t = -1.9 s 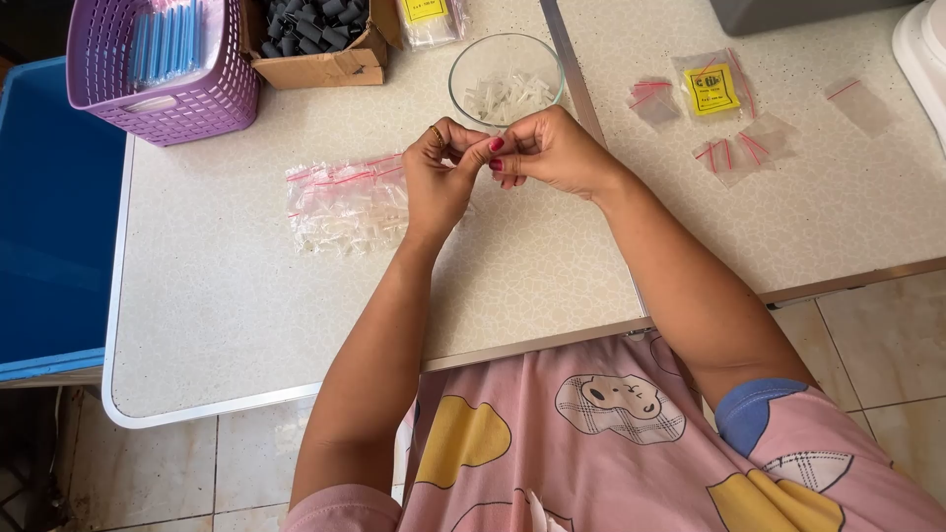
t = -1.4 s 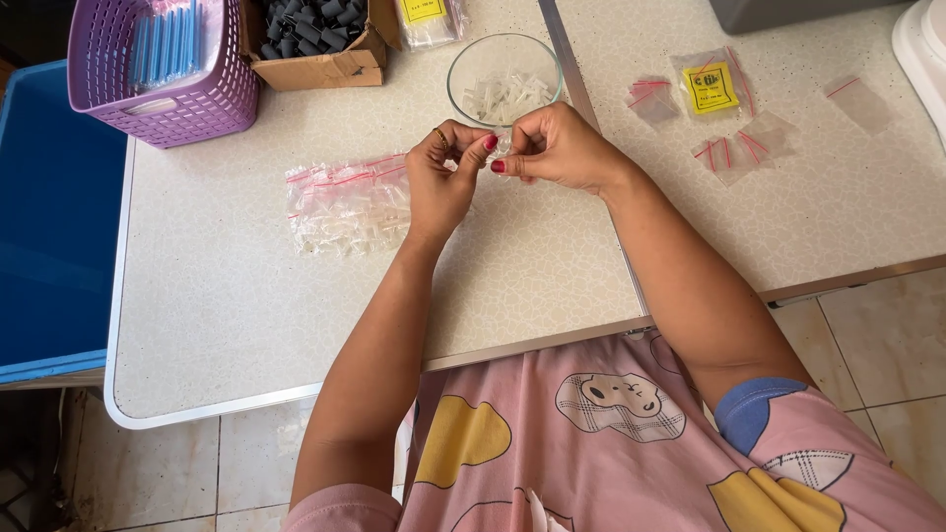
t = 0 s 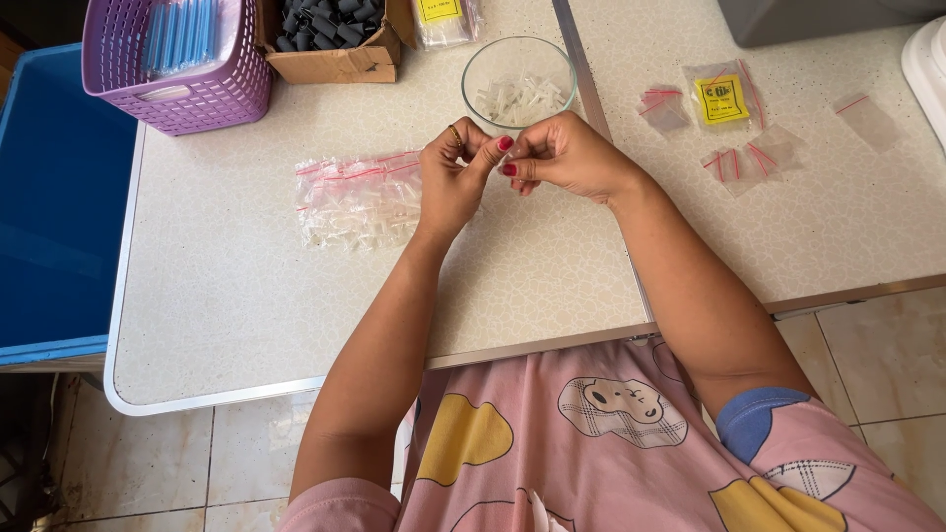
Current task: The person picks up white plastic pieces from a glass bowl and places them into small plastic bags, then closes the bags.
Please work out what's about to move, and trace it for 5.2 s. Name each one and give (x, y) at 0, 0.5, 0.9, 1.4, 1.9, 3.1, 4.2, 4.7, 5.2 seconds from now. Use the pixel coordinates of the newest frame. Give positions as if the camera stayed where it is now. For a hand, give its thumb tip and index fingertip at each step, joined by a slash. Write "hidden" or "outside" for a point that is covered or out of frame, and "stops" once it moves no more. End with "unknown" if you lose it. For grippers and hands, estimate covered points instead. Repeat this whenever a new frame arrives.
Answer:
small clear zip bag with red strip: (504, 157) (505, 158) (507, 163) (518, 137) (515, 144) (528, 152) (476, 113) (477, 125) (479, 138)
small white plastic pieces: hidden hidden hidden hidden hidden hidden hidden (498, 97) (520, 86)
left hand: (513, 139)/(500, 154) (519, 142)/(501, 157) (521, 140)/(503, 154) (513, 144)/(506, 122) (512, 149)/(510, 144) (539, 165)/(521, 134) (484, 128)/(466, 120) (490, 132)/(472, 124) (499, 140)/(479, 125)
right hand: (496, 173)/(508, 175) (497, 180)/(510, 180) (498, 163)/(510, 173) (511, 151)/(543, 139) (532, 108)/(527, 138) (523, 145)/(533, 154) (499, 111)/(490, 98) (506, 91)/(492, 94) (536, 102)/(524, 78)

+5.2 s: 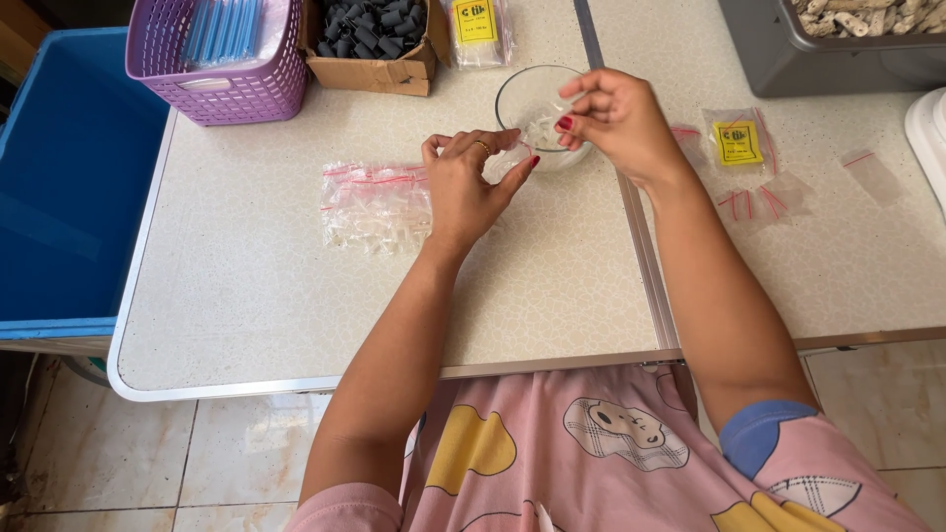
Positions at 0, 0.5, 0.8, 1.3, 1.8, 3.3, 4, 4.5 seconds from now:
small clear zip bag with red strip: (516, 154) (532, 160) (531, 160) (531, 167) (543, 171) (545, 175) (546, 174) (540, 169)
small white plastic pieces: (559, 109) (544, 151) (536, 159) hidden hidden (548, 193) (551, 184) (542, 179)
left hand: (536, 158)/(517, 142) (549, 166)/(529, 141) (546, 166)/(533, 147) (537, 180)/(526, 158) (548, 176)/(543, 163) (543, 167)/(533, 167) (538, 163)/(533, 160) (529, 151)/(526, 160)
right hand: (572, 125)/(563, 102) (555, 144)/(552, 143) (549, 155)/(546, 154) (528, 186)/(532, 175) (546, 157)/(543, 174) (542, 183)/(545, 175) (544, 164)/(546, 160) (547, 158)/(551, 151)

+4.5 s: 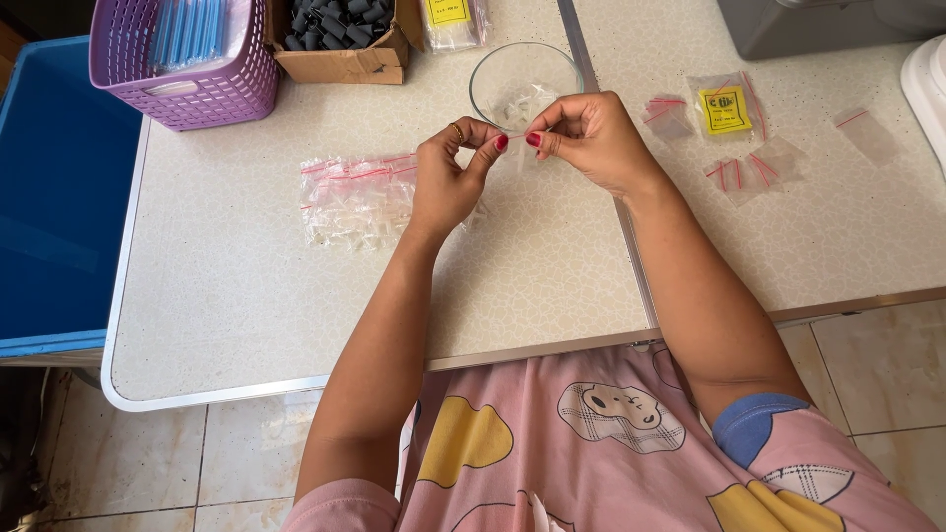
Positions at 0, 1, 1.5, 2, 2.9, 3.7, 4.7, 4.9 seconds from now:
small clear zip bag with red strip: (517, 154) (519, 161) (512, 154) (388, 138) hidden hidden hidden hidden
small clear zip bag with red strip: hidden hidden hidden hidden hidden (699, 81) (531, 157) (523, 158)
left hand: (504, 136)/(502, 146) (513, 146)/(508, 153) (506, 137)/(502, 143) (385, 125)/(376, 111) (372, 99)/(339, 94) (507, 147)/(498, 139) (539, 149)/(525, 153) (534, 143)/(511, 152)
right hand: (524, 142)/(528, 134) (514, 150)/(517, 147) (504, 161)/(508, 140) (516, 183)/(516, 169) (635, 132)/(690, 116) (712, 96)/(708, 84) (520, 166)/(529, 159) (516, 173)/(522, 154)

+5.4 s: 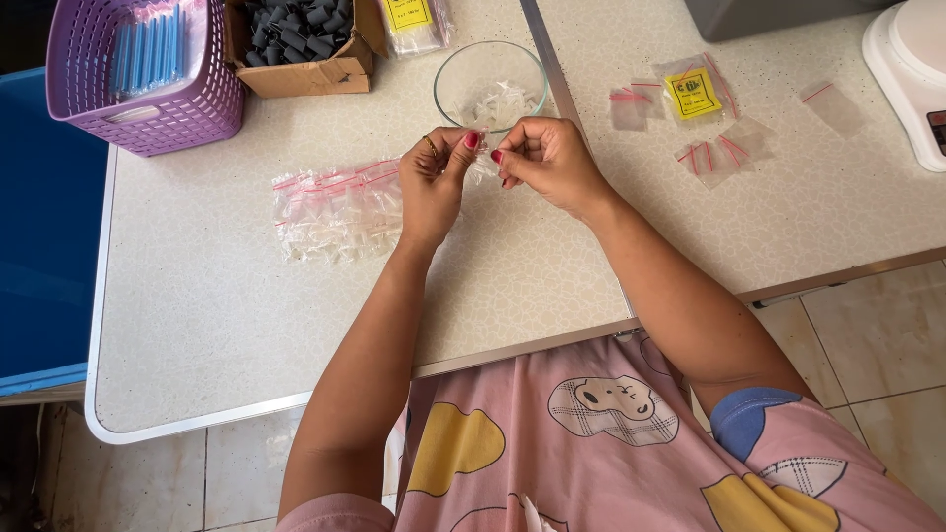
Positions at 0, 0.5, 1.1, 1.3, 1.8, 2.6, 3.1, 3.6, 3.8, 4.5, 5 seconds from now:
small clear zip bag with red strip: (483, 160) (490, 162) (491, 172) (489, 166) (492, 165) (491, 159) (497, 156) (499, 161) (501, 161) (470, 138) (475, 140)
left hand: (478, 133)/(480, 137) (493, 142)/(491, 146) (503, 156)/(481, 162) (494, 146)/(488, 148) (500, 150)/(490, 147) (499, 145)/(494, 139) (507, 162)/(482, 155) (517, 188)/(491, 150) (511, 175)/(495, 145) (480, 148)/(462, 132) (490, 152)/(472, 131)
right hand: (493, 157)/(496, 154) (488, 168)/(497, 163) (479, 190)/(485, 168) (481, 168)/(484, 172) (478, 180)/(487, 160) (484, 166)/(497, 163) (491, 144)/(495, 136) (492, 167)/(500, 151) (496, 163)/(504, 146) (492, 110)/(483, 105) (486, 123)/(483, 130)

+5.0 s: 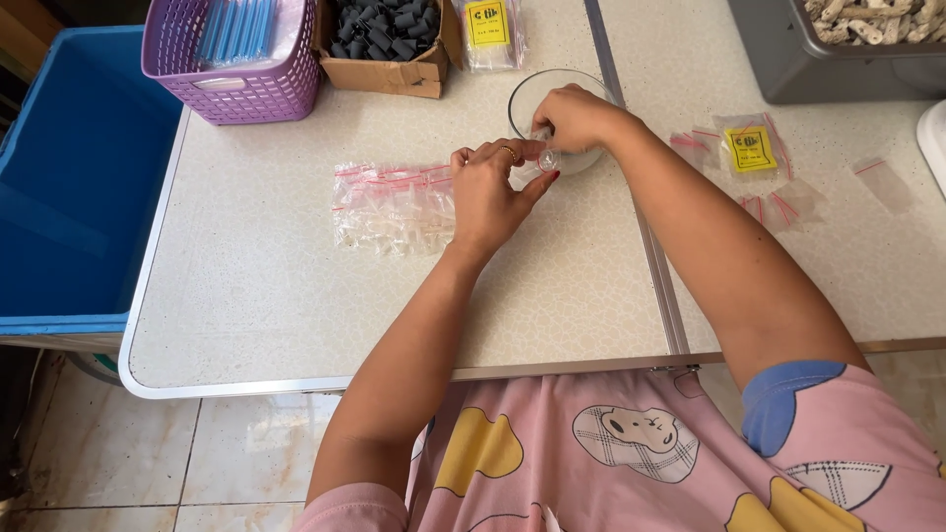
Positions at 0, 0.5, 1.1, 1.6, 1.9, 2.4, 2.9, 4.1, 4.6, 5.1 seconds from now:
small clear zip bag with red strip: (544, 158) (542, 161) (542, 160) (544, 162) (543, 157) (547, 158) (553, 161) (565, 168) stops
small white plastic pieces: hidden hidden (560, 113) (571, 110) (567, 126) (559, 149) (556, 155) (564, 179) stops
left hand: (557, 172)/(543, 149) (555, 173)/(542, 150) (556, 172)/(541, 150) (556, 172)/(541, 148) (558, 171)/(541, 146) (562, 171)/(543, 145) (566, 169)/(549, 154) (556, 161)/(554, 146) stops
right hand: (548, 145)/(543, 151) (552, 127)/(537, 126) (554, 104)/(553, 102) (572, 102)/(568, 91) (572, 129)/(577, 114) (566, 147)/(571, 140) (562, 154)/(546, 164) (573, 164)/(569, 155) (571, 159)/(574, 156) (571, 162)/(575, 163)

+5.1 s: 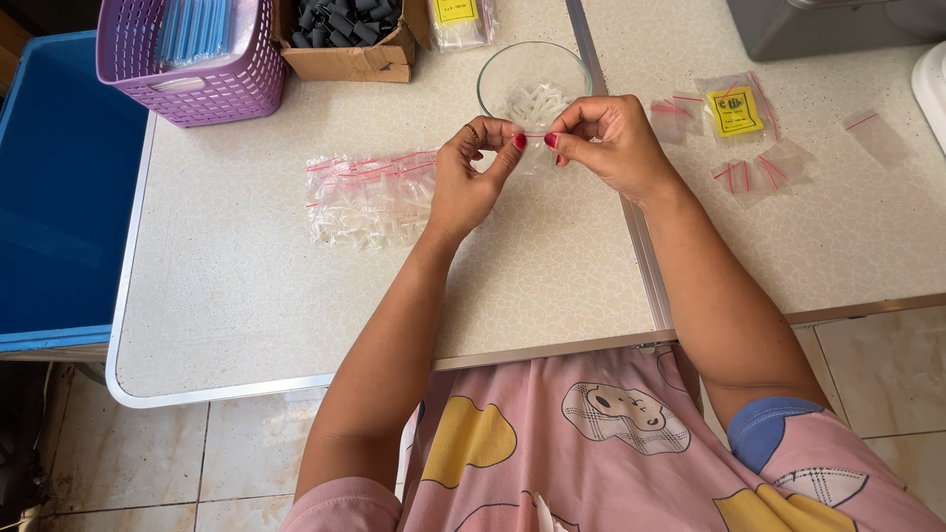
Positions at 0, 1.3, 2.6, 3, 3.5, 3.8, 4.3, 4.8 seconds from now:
small clear zip bag with red strip: hidden hidden hidden hidden (687, 81) (674, 53) (530, 151) (526, 154)
left hand: (521, 138)/(522, 138) (529, 142)/(522, 150) (462, 185)/(454, 163) (485, 160)/(458, 138) (486, 129)/(478, 127) (512, 142)/(511, 133) (530, 146)/(525, 144) (525, 143)/(520, 146)
right hand: (543, 142)/(548, 142) (522, 156)/(527, 146) (656, 116)/(685, 114) (680, 121)/(666, 124) (698, 74)/(693, 74) (674, 57)/(678, 52) (532, 137)/(531, 138) (519, 160)/(526, 168)

